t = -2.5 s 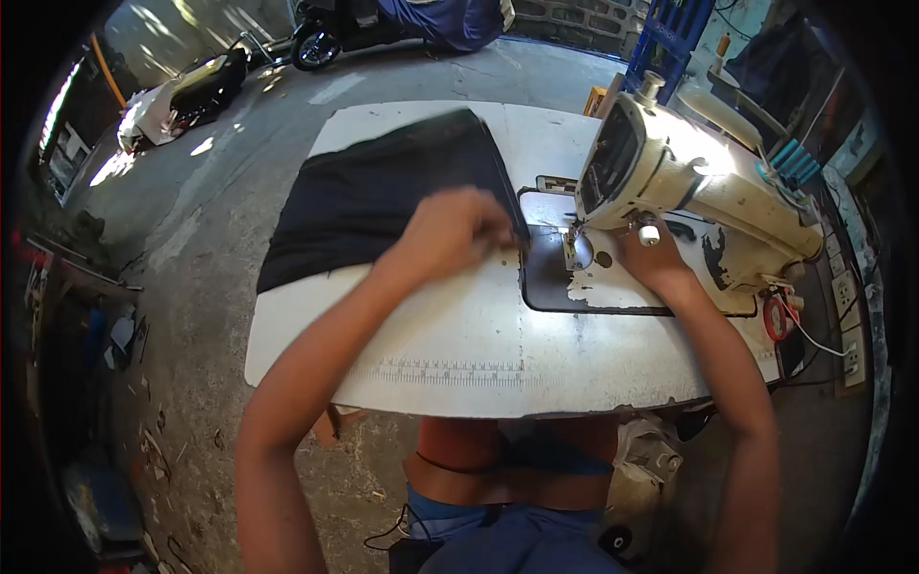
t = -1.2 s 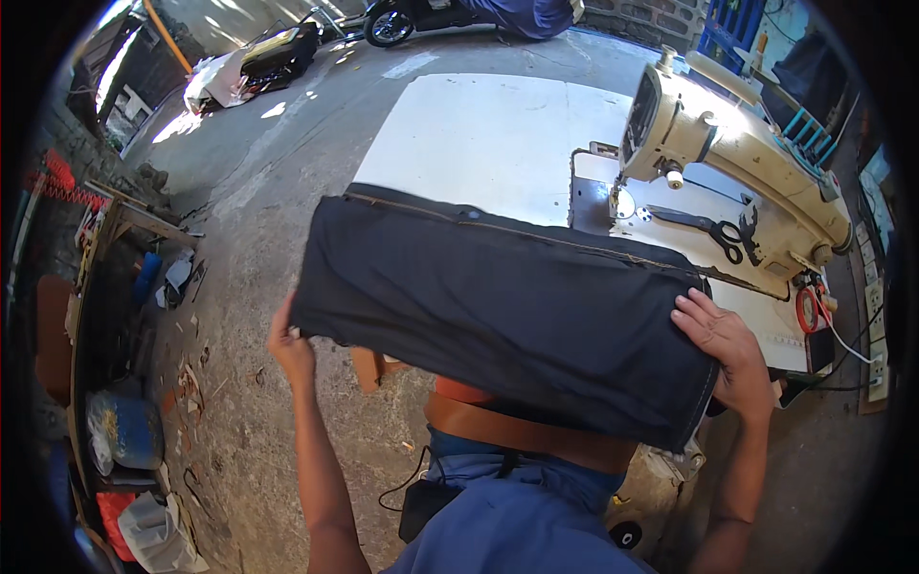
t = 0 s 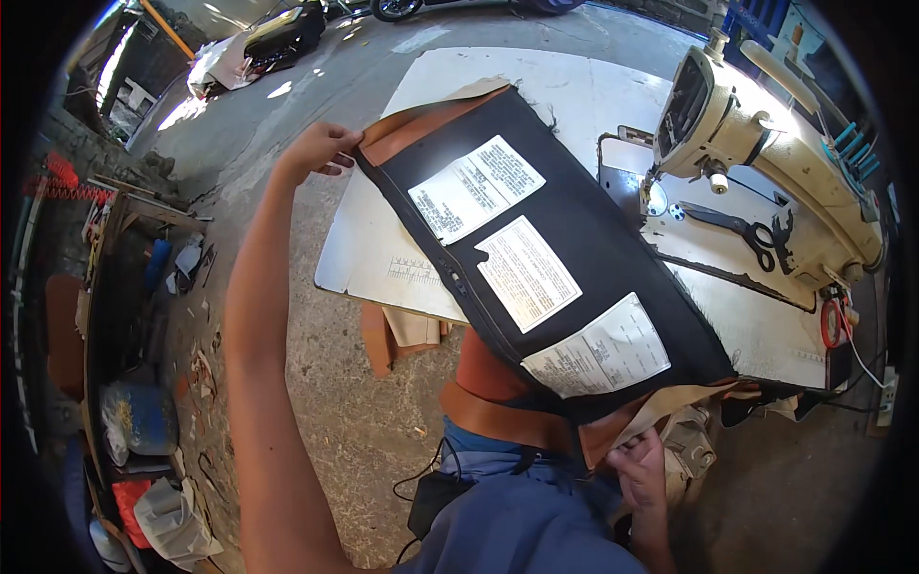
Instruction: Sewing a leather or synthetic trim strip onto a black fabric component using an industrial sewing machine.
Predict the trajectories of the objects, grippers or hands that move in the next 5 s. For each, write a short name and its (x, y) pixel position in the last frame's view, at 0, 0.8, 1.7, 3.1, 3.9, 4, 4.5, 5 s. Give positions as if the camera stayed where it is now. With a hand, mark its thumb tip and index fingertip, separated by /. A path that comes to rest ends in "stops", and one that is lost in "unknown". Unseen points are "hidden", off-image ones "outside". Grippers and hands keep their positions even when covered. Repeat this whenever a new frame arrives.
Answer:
black fabric panel with white labels: (534, 265) (306, 340) (513, 226) (480, 285) (480, 285) (480, 285) (496, 189) (501, 198)
brown leather strip with beige backing: (510, 422) (510, 422) (510, 422) (560, 467) (604, 241) (591, 252) (578, 229) (572, 219)
left hand: (363, 136)/(354, 156) (90, 103)/(87, 118) (539, 107)/(520, 72) (569, 464)/(593, 428) (566, 19)/outside (561, 46)/(562, 39) (575, 136)/(549, 98) (554, 123)/(545, 87)
right hand: (612, 457)/(625, 417) (532, 450)/(508, 380) (576, 441)/(587, 403) (584, 472)/(575, 463) (633, 383)/(634, 331) (611, 383)/(622, 324) (601, 400)/(623, 342) (580, 396)/(625, 342)

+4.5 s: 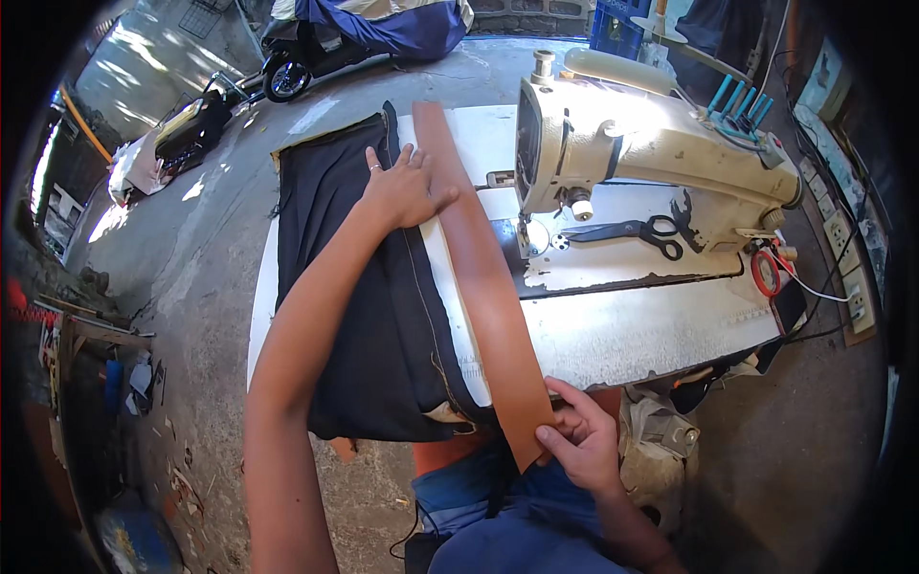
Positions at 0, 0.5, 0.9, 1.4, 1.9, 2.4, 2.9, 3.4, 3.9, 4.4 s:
black fabric panel with white labels: (370, 287) (378, 293) (391, 311) (407, 326) (417, 330) (397, 351) (380, 309) (382, 303) (314, 282) (146, 353)
brown leather strip with beige backing: (482, 280) (474, 273) (477, 286) (481, 291) (494, 299) (486, 307) (495, 316) (494, 295) (485, 304) (469, 295)
left hand: (453, 194)/(424, 162) (432, 187)/(419, 151) (437, 191)/(418, 152) (447, 187)/(422, 149) (452, 177)/(429, 142) (431, 171)/(416, 139) (495, 484)/(503, 465) (489, 478)/(501, 454) (196, 351)/(204, 330) unknown
right hand: (537, 440)/(543, 381) (518, 441)/(545, 381) (505, 444)/(560, 387) (519, 455)/(542, 414) (513, 454)/(528, 421) (507, 458)/(517, 422) (511, 469)/(520, 429) (535, 464)/(558, 417) (568, 453)/(550, 391) (353, 228)/(343, 185)

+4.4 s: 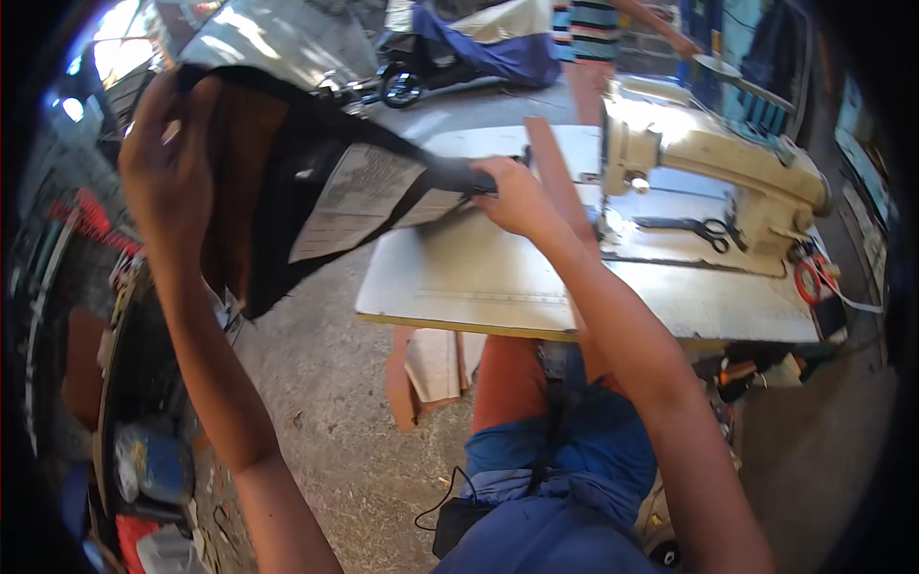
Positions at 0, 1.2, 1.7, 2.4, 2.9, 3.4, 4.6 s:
black fabric panel with white labels: (345, 187) (373, 174) (342, 167) (471, 243) (476, 231) (475, 222) (453, 235)
brown leather strip with beige backing: (567, 208) (567, 208) (567, 208) (567, 208) (560, 209) (562, 214) (518, 201)
left hand: (207, 90)/(203, 69) (282, 41)/(277, 25) (191, 104)/(186, 93) (559, 417)/(566, 393) (490, 281)/(471, 237) (484, 267)/(473, 220) (576, 358)/(544, 312)
right hand: (475, 191)/(472, 159) (497, 241)/(498, 215) (497, 175)/(496, 179) (541, 198)/(530, 193) (592, 290)/(580, 265) (581, 299)/(569, 270) (479, 17)/(495, 16)

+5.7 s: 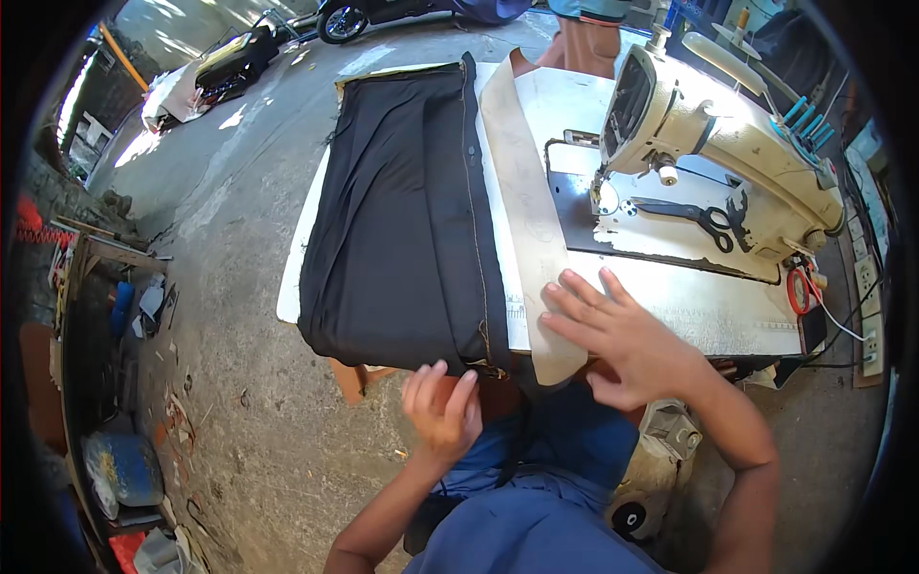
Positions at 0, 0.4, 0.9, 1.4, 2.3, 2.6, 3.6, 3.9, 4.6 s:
black fabric panel with white labels: (405, 222) (399, 230) (385, 214) (360, 204) (354, 196) (350, 195) (438, 362) (472, 352) (519, 305)
brown leather strip with beige backing: (527, 215) (521, 232) (504, 196) (491, 191) (488, 202) (485, 200) (477, 362) (504, 348) (549, 333)
left hand: (469, 389)/(469, 374) (469, 360)/(458, 343) (345, 326)/(357, 312) (332, 334)/(349, 340) (332, 326)/(354, 344) (355, 337)/(371, 326) (523, 156)/(517, 136) (572, 223)/(571, 191) (574, 245)/(576, 241)
right hand: (584, 354)/(550, 314) (559, 336)/(510, 306) (446, 329)/(468, 325) (395, 314)/(414, 316) (359, 339)/(359, 293) (347, 351)/(348, 296) (503, 444)/(501, 410) (553, 487)/(557, 477) (603, 306)/(596, 282)

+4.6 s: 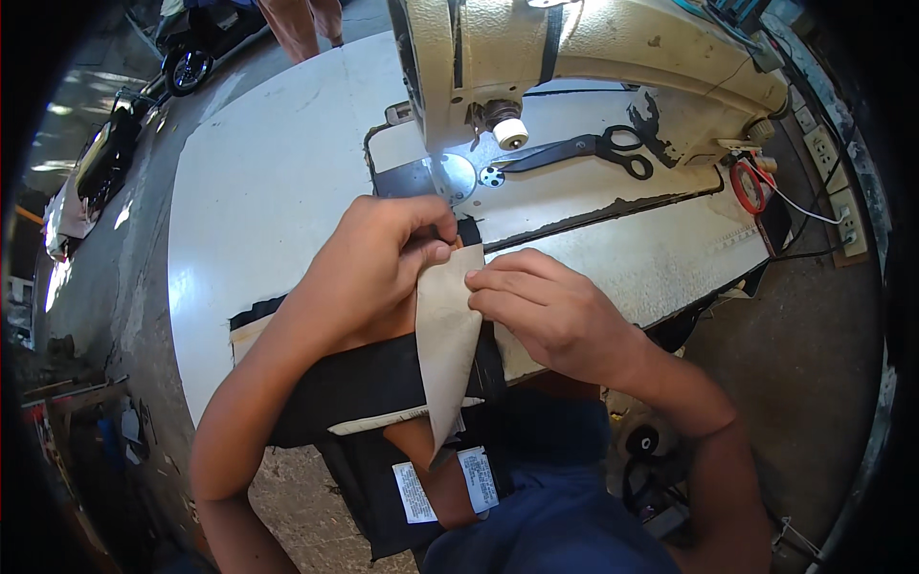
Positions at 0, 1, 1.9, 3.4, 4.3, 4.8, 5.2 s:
black fabric panel with white labels: (373, 395) (388, 380) (354, 353) (360, 370) (356, 373) (370, 369) (365, 369)
brown leather strip with beige backing: (445, 373) (461, 353) (431, 326) (456, 334) (416, 336) (423, 330) (440, 331)
left hand: (439, 257)/(439, 250) (443, 265)/(455, 247) (418, 230)/(433, 209) (418, 281)/(457, 228) (397, 276)/(419, 226) (434, 293)/(445, 232) (434, 301)/(452, 237)
right hand: (498, 319)/(476, 300) (502, 297)/(489, 280) (477, 242)/(466, 218) (715, 156)/(718, 142) (621, 196)/(622, 161) (475, 283)/(471, 269) (484, 286)/(483, 275)

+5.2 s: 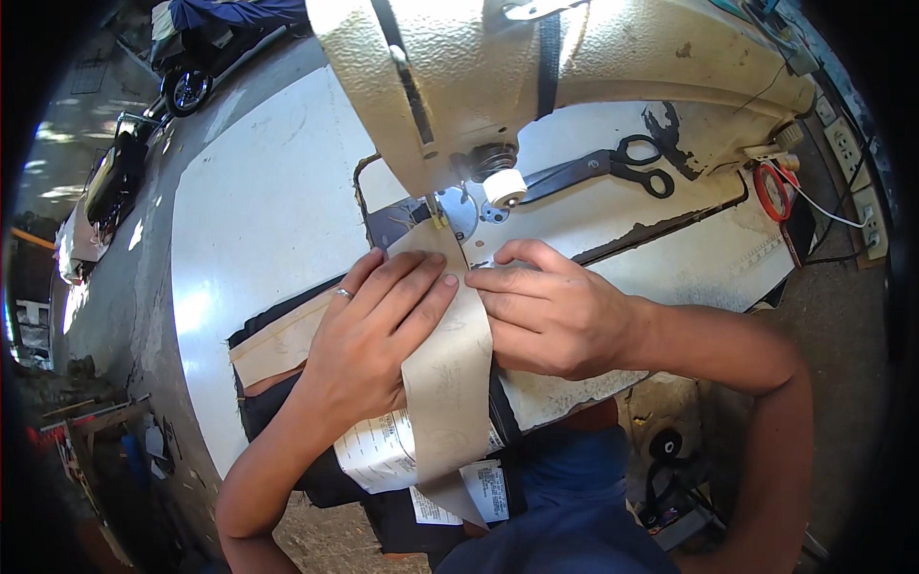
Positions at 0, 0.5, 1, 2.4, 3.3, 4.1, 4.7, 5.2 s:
black fabric panel with white labels: (373, 423) (371, 412) (370, 420) (367, 406) (363, 389) (350, 386) (338, 350) (339, 348)
brown leather strip with beige backing: (448, 380) (441, 369) (440, 374) (440, 362) (444, 347) (429, 336) (434, 344) (444, 343)
left hand: (441, 346)/(456, 279) (429, 311)/(439, 242) (431, 317)/(447, 251) (446, 320)/(461, 256) (441, 335)/(452, 269) (434, 303)/(426, 225) (442, 355)/(456, 303) (445, 355)/(459, 290)
right hand: (493, 330)/(491, 319) (487, 299)/(481, 284) (487, 302)/(478, 288) (496, 294)/(488, 288) (497, 320)/(486, 306) (485, 287)/(478, 274) (491, 324)/(487, 310) (498, 328)/(496, 315)

